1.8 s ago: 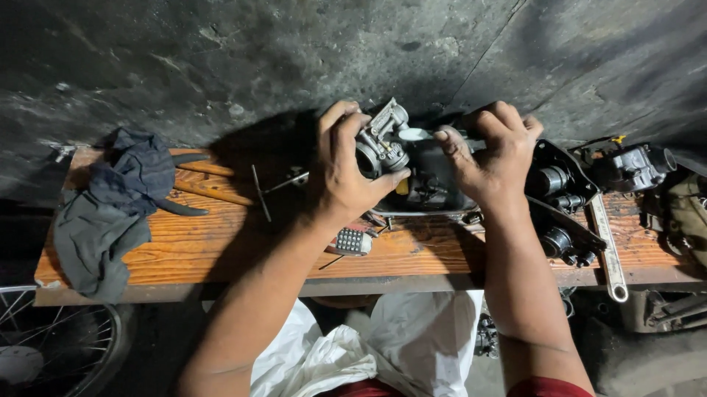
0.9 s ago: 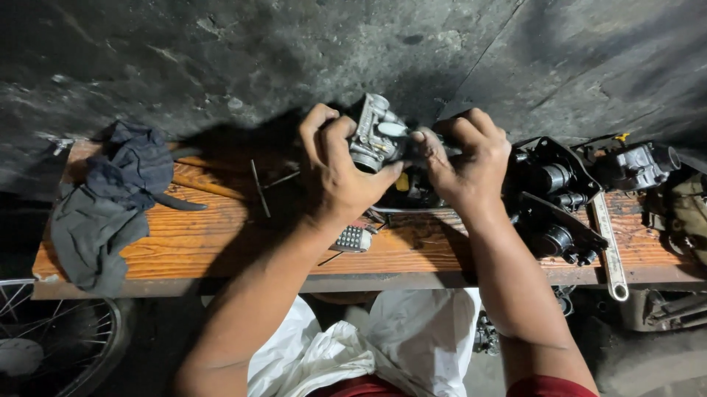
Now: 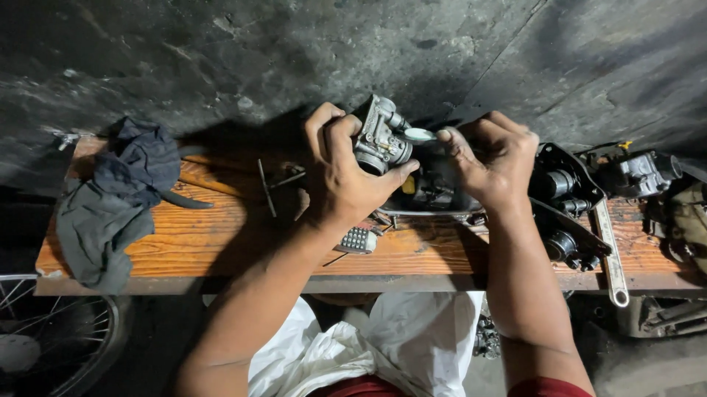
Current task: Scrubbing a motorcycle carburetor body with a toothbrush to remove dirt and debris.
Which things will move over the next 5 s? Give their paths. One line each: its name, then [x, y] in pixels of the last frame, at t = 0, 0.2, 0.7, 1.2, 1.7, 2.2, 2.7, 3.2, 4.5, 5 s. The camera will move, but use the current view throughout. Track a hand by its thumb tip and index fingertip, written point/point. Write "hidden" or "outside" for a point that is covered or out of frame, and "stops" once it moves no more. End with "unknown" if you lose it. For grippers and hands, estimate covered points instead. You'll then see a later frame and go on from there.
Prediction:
silver metal carburetor body: [381, 136] [384, 137] [376, 134] [380, 137] [383, 135] [385, 135] [384, 135] [385, 137] [395, 145] [387, 138]
green and white toothbrush: [464, 141] [473, 143] [461, 151] [454, 153] [462, 155] [469, 161] [478, 147] [468, 152] [491, 134] [484, 136]
left hand: [406, 157]/[358, 125] [411, 161]/[360, 128] [403, 157]/[354, 123] [402, 167]/[358, 128] [403, 165]/[360, 127] [399, 160]/[362, 128] [408, 158]/[360, 124] [410, 161]/[363, 127] [419, 174]/[373, 136] [413, 166]/[362, 129]
right hand: [448, 133]/[456, 142] [459, 131]/[468, 143] [446, 141]/[460, 148] [430, 147]/[447, 152] [446, 149]/[464, 148] [457, 161]/[473, 155] [460, 145]/[473, 145] [451, 151]/[461, 150] [481, 120]/[480, 135] [469, 123]/[474, 134]

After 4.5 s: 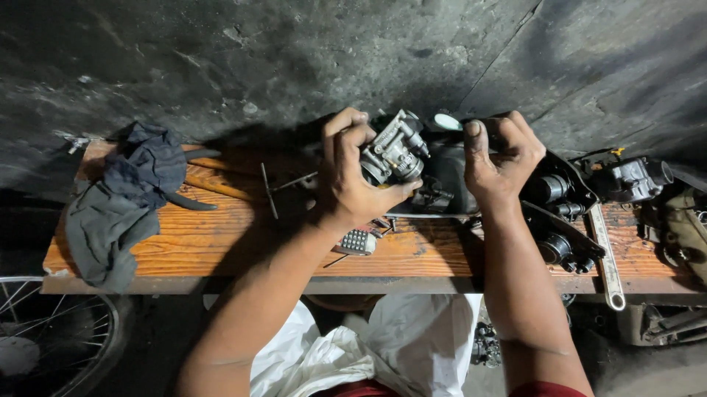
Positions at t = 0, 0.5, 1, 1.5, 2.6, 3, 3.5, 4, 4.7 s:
silver metal carburetor body: [393, 148] [385, 141] [399, 154] [392, 148] [378, 134] [381, 137] [386, 151] [387, 151] [380, 161]
green and white toothbrush: [486, 138] [479, 140] [480, 143] [482, 141] [476, 158] [491, 140] [474, 152] [479, 147] [460, 165]
left hand: [417, 176]/[372, 139] [410, 168]/[362, 133] [419, 182]/[378, 145] [424, 185]/[370, 132] [390, 154]/[361, 107] [396, 156]/[370, 116] [397, 157]/[382, 130] [387, 150]/[377, 131] [379, 145]/[369, 145]
right hand: [475, 124]/[475, 139] [464, 128]/[470, 138] [461, 130]/[463, 145] [466, 130]/[467, 141] [426, 168]/[443, 156] [480, 130]/[494, 139] [451, 145]/[458, 149] [468, 148]/[485, 143] [444, 170]/[453, 151]

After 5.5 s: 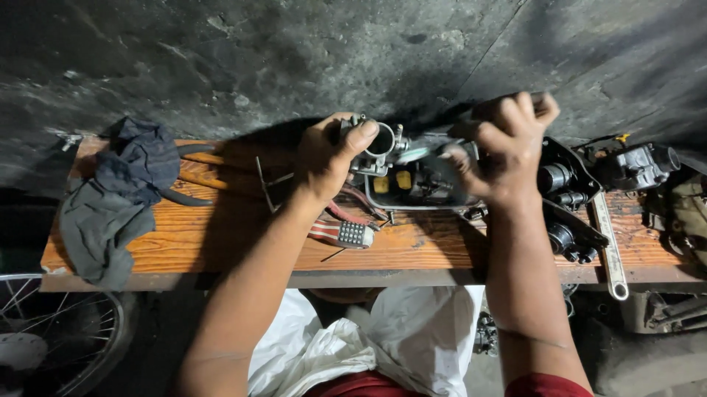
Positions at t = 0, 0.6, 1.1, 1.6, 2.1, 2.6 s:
silver metal carburetor body: [376, 146] [380, 134] [394, 140] [391, 153] [382, 137] [389, 146]
green and white toothbrush: [460, 149] [459, 142] [475, 132] [466, 129] [472, 146] [479, 129]
left hand: [371, 123]/[365, 126] [360, 121]/[371, 124] [398, 163]/[396, 126] [416, 186]/[392, 117] [409, 172]/[364, 109] [418, 182]/[388, 113]
right hand: [450, 153]/[464, 134] [448, 149]/[458, 131] [462, 134]/[465, 125] [452, 128]/[466, 122] [430, 149]/[438, 141] [463, 115]/[474, 131]

